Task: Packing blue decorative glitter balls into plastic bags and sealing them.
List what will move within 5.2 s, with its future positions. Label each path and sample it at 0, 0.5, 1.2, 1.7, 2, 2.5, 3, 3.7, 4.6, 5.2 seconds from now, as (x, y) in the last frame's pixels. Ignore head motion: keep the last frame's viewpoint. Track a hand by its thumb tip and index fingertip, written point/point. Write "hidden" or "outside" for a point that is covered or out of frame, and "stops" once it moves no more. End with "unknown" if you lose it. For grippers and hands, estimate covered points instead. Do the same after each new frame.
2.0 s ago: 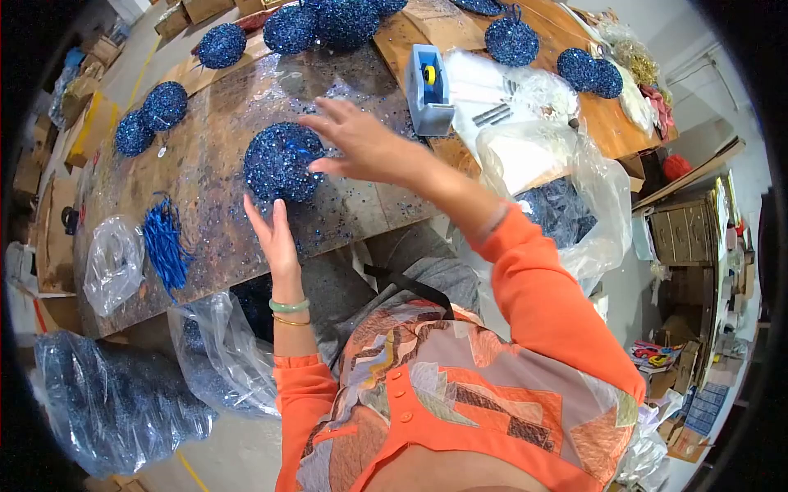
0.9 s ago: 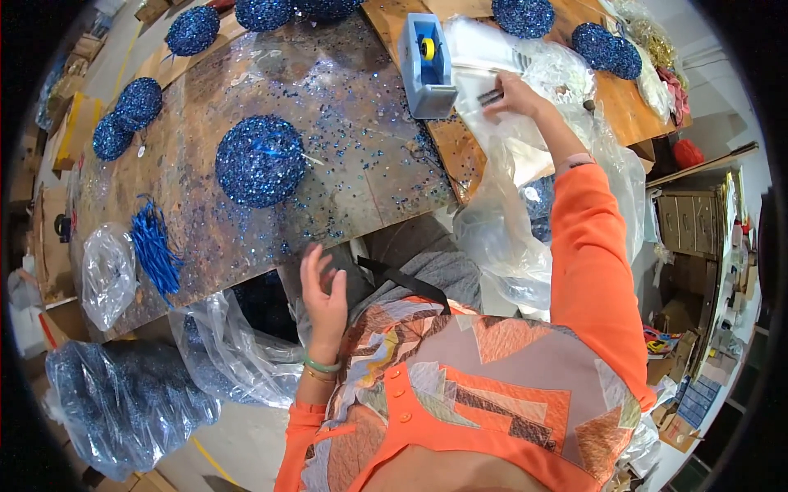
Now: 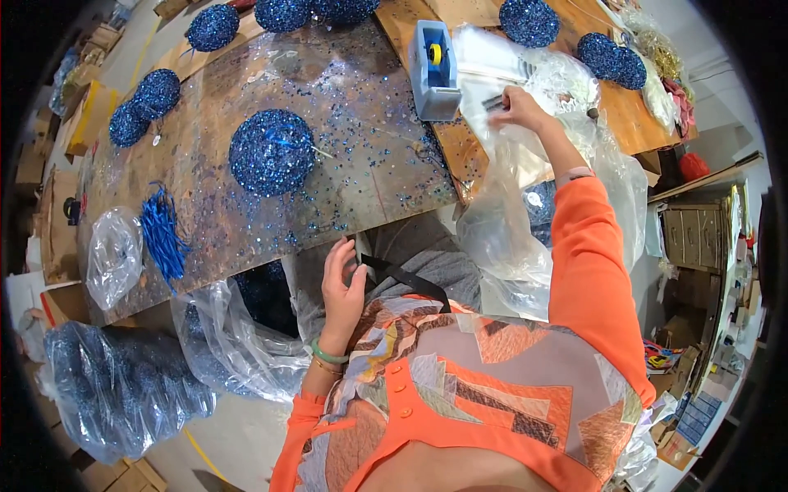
small clear plastic bag: (495, 96) (494, 93) (537, 78) (376, 139) (299, 187) (283, 276) (288, 364) (275, 301) (247, 341) (258, 289)
left hand: (362, 269)/(351, 244) (363, 269)/(355, 244) (377, 250)/(377, 228) (415, 248)/(404, 134) (361, 159)/(367, 159) (373, 166)/(380, 174) (342, 224)/(338, 229) (309, 225)/(315, 225) (306, 248)/(311, 221) (283, 236)/(299, 230)
right hand: (493, 109)/(508, 107) (498, 102)/(505, 102) (585, 30)/(575, 34) (453, 31)/(452, 43) (413, 51)/(412, 55) (449, 138)/(450, 60) (364, 226)/(323, 164) (357, 169)/(333, 126) (325, 222)/(276, 152) (325, 170)/(304, 133)

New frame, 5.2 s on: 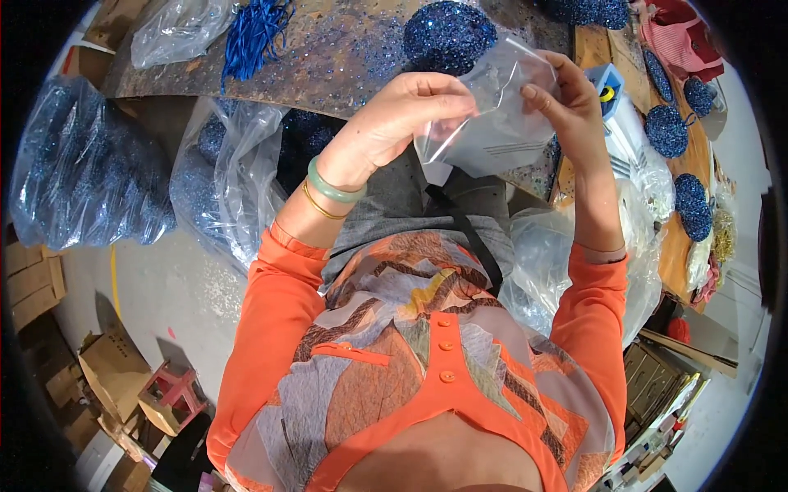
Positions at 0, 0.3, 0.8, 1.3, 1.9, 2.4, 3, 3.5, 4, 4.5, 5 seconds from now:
small clear plastic bag: (489, 117) (489, 113) (466, 134) (460, 145) (495, 175) (479, 199) (460, 185) (464, 170) (464, 141) (451, 90) (456, 76)
left hand: (470, 103)/(477, 113) (468, 107)/(464, 110) (487, 121)/(466, 117) (469, 120)/(452, 128) (485, 164)/(491, 135) (417, 99)/(435, 131) (396, 76)/(448, 86) (388, 81)/(436, 84) (406, 80)/(420, 80) (397, 25)/(402, 22) (413, 13)/(415, 12)
right hand: (524, 93)/(527, 57) (530, 91)/(532, 52) (519, 107)/(526, 52) (516, 147)/(524, 136) (507, 125)/(511, 116) (542, 177)/(489, 168) (501, 130)/(481, 119) (530, 106)/(524, 92) (513, 103)/(513, 96) (494, 60)/(495, 61) (501, 40)/(499, 48)

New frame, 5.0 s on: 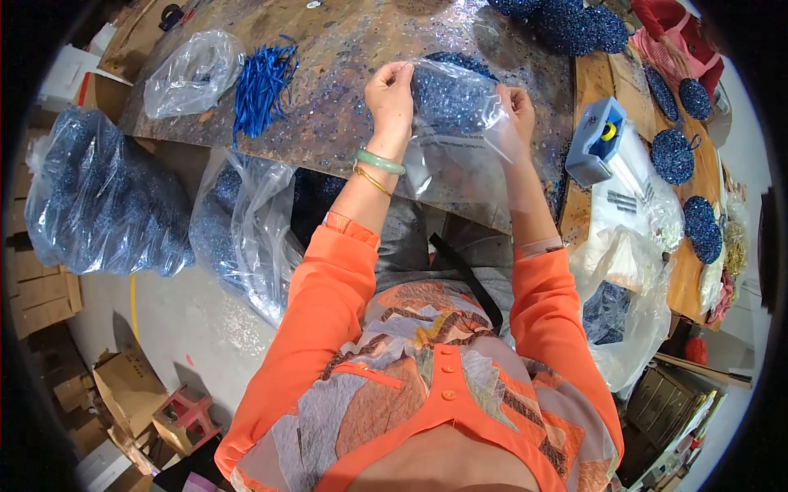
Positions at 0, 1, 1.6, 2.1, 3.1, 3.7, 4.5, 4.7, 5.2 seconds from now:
blue glitter ball: (453, 93) (451, 103) (443, 137) (450, 155) (455, 183) (463, 179) (469, 192) (470, 193) (465, 201)
small clear plastic bag: (456, 129) (457, 142) (443, 164) (447, 176) (453, 202) (463, 196) (469, 209) stops
left hand: (409, 67)/(411, 65) (411, 70)/(408, 76) (394, 112)/(392, 114) (402, 133)/(400, 137) (410, 150)/(408, 154) (419, 142)/(421, 146) (424, 143)/(422, 149) (424, 143)/(423, 148) (423, 127)/(422, 128)
right hand: (498, 87)/(497, 95) (492, 92)/(497, 102) (484, 112)/(482, 122) (491, 123)/(491, 135) (498, 153)/(501, 163) (512, 148)/(504, 146) (520, 153)/(513, 159) (523, 148)/(517, 153) (535, 139)/(535, 143)

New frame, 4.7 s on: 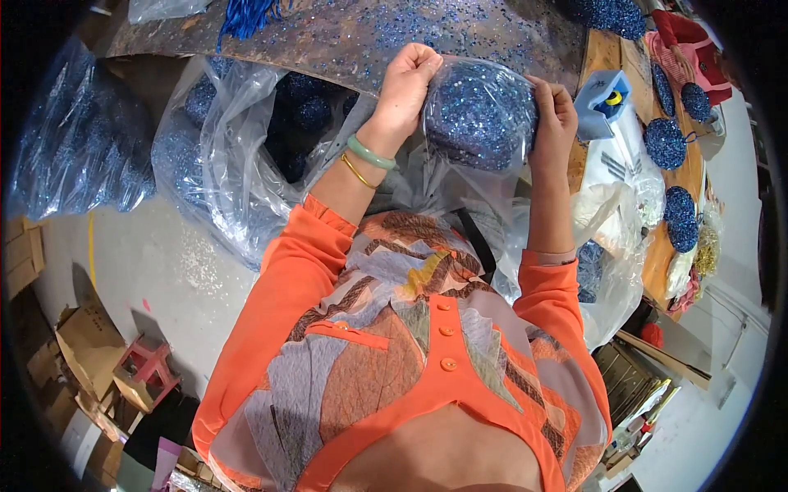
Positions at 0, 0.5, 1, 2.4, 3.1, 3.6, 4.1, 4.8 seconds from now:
blue glitter ball: (480, 116) (478, 120) (473, 82) (495, 69) (495, 77) (492, 69) (506, 42) (487, 64)
small clear plastic bag: (478, 135) (482, 127) (485, 82) (503, 62) (507, 77) (504, 63) (513, 38) (500, 57)
left hand: (440, 58)/(438, 62) (447, 39)/(446, 39) (463, 61)/(472, 45) (463, 43)/(476, 31) (467, 82)/(489, 82) (463, 54)/(469, 62) outside (442, 16)/(448, 9)
right hand: (543, 84)/(535, 89) (558, 78)/(558, 82) (548, 77)/(548, 58) (551, 97)/(554, 81) (558, 62)/(558, 56) (551, 36)/(552, 28) (601, 41)/(601, 37) (568, 40)/(573, 23)

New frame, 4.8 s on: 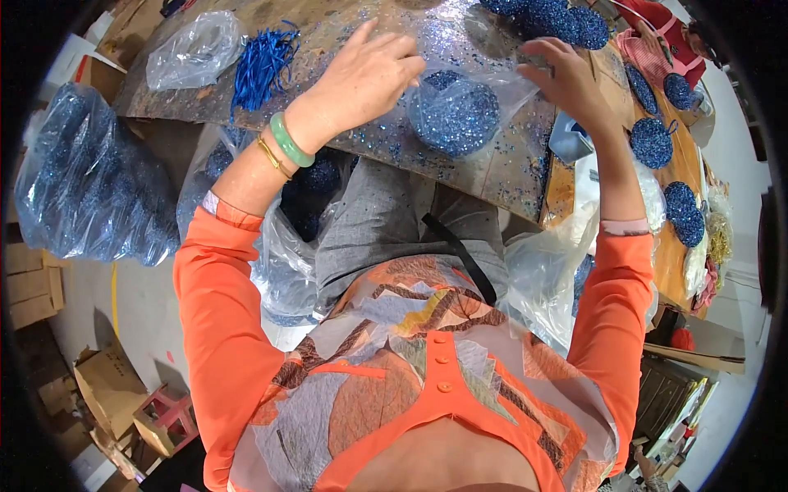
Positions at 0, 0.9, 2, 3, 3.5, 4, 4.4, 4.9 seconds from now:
blue glitter ball: (454, 113) (455, 127) (450, 124) (438, 128) (445, 130) (450, 130) (446, 123) (442, 120)
small clear plastic bag: (465, 105) (459, 109) (444, 116) (433, 120) (444, 125) (448, 124) (448, 118) (445, 115)
left hand: (408, 79)/(411, 72) (412, 79)/(415, 74) (444, 71)/(447, 69) (397, 82)/(402, 67) (451, 107)/(451, 92) (439, 99)/(439, 95) (434, 86)/(432, 81) (432, 88)/(426, 83)
right hand: (524, 71)/(526, 52) (518, 137)/(518, 126) (468, 92)/(468, 86) (463, 105)/(469, 97) (464, 108)/(463, 96) (459, 113)/(461, 103) (547, 110)/(556, 111) (582, 129)/(578, 142)

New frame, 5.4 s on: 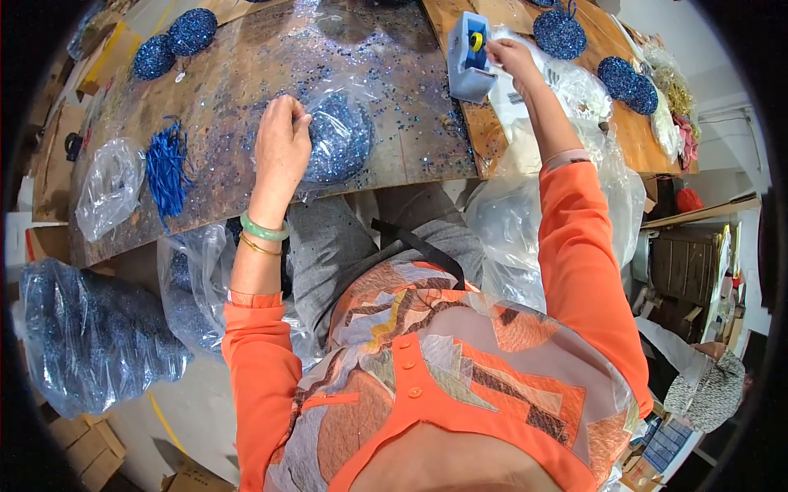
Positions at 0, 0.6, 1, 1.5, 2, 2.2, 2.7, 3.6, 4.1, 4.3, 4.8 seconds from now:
blue glitter ball: (329, 139) (327, 137) (324, 142) (338, 139) (330, 138) (331, 139) (332, 141) (343, 148) stops
small clear plastic bag: (329, 133) (327, 131) (324, 137) (340, 130) (330, 133) (331, 134) (331, 136) (340, 141) stops
piece of clear tape: hidden (486, 83) (473, 79) (484, 81) (482, 79) (476, 80) (471, 92) (351, 114) (356, 118) (360, 117) (357, 125)
left hand: (305, 117)/(296, 115) (305, 115)/(296, 115) (301, 116)/(293, 119) (316, 109)/(319, 107) (310, 112)/(307, 111) (311, 110)/(309, 109) (315, 113)/(311, 113) (350, 132)/(349, 130) (351, 131)/(346, 129) (356, 134)/(356, 129) (352, 127)/(353, 126)
right hand: (483, 44)/(481, 51) (489, 84)/(485, 93) (475, 81)/(473, 90) (483, 81)/(485, 89) (478, 83)/(483, 91) (475, 79)/(474, 88) (472, 95)/(469, 97) (354, 112)/(352, 112) (361, 117)/(361, 118) (362, 114)/(367, 122) (363, 127)/(368, 131)

